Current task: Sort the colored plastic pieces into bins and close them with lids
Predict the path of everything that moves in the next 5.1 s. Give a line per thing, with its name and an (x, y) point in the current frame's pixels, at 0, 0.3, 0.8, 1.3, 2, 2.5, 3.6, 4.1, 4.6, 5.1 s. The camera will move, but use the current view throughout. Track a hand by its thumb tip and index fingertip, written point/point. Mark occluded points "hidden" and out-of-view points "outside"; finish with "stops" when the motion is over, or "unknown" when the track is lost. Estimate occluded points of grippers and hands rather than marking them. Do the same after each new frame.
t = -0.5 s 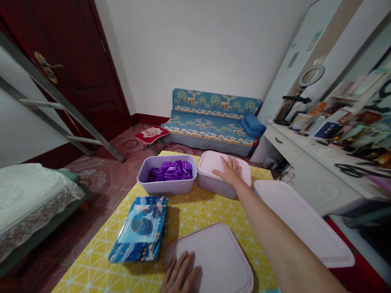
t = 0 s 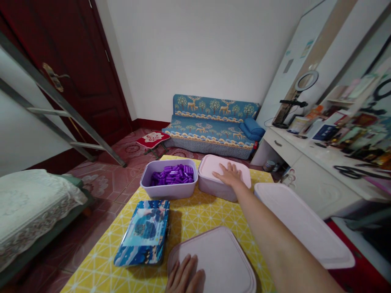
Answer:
pale lavender plastic lid: (213, 266) (213, 266) (213, 266) (213, 266) (210, 275) (209, 255) hidden (170, 169) stops
left hand: (196, 284)/(200, 270) (200, 292)/(200, 270) (196, 287)/(200, 269) (198, 292)/(200, 270) (186, 288)/(191, 262) outside/(181, 268) unknown

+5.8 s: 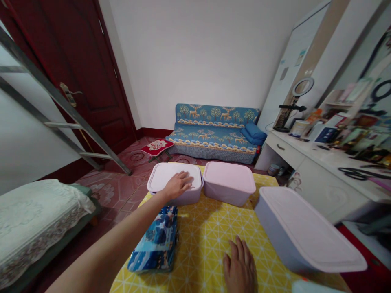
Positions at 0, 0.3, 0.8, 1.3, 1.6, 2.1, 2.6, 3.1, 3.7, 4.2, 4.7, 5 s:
pale lavender plastic lid: (175, 177) (175, 177) (176, 179) (172, 182) (173, 182) (175, 181) (168, 182) stops
lavender bin of purple pieces: (177, 187) (177, 187) (177, 187) (177, 187) (177, 187) (177, 187) (168, 189) stops
left hand: (191, 185)/(194, 178) (195, 192)/(199, 180) (200, 193)/(201, 178) (198, 188)/(200, 182) (194, 187)/(195, 178) (153, 181)/(152, 185) (145, 182)/(144, 186) (142, 179)/(144, 179) (142, 180)/(141, 180) (149, 178)/(145, 173) (195, 192)/(192, 174) (195, 192)/(192, 175)

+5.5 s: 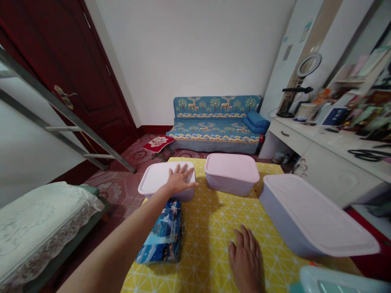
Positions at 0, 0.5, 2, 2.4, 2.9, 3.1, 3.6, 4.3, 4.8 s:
left hand: (197, 184)/(194, 169) (200, 182)/(193, 168) (180, 175)/(172, 165) (180, 174)/(171, 166) (181, 174)/(176, 166) (189, 182)/(184, 171) (186, 178)/(182, 169) (178, 198)/(178, 185) (193, 180)/(190, 171)

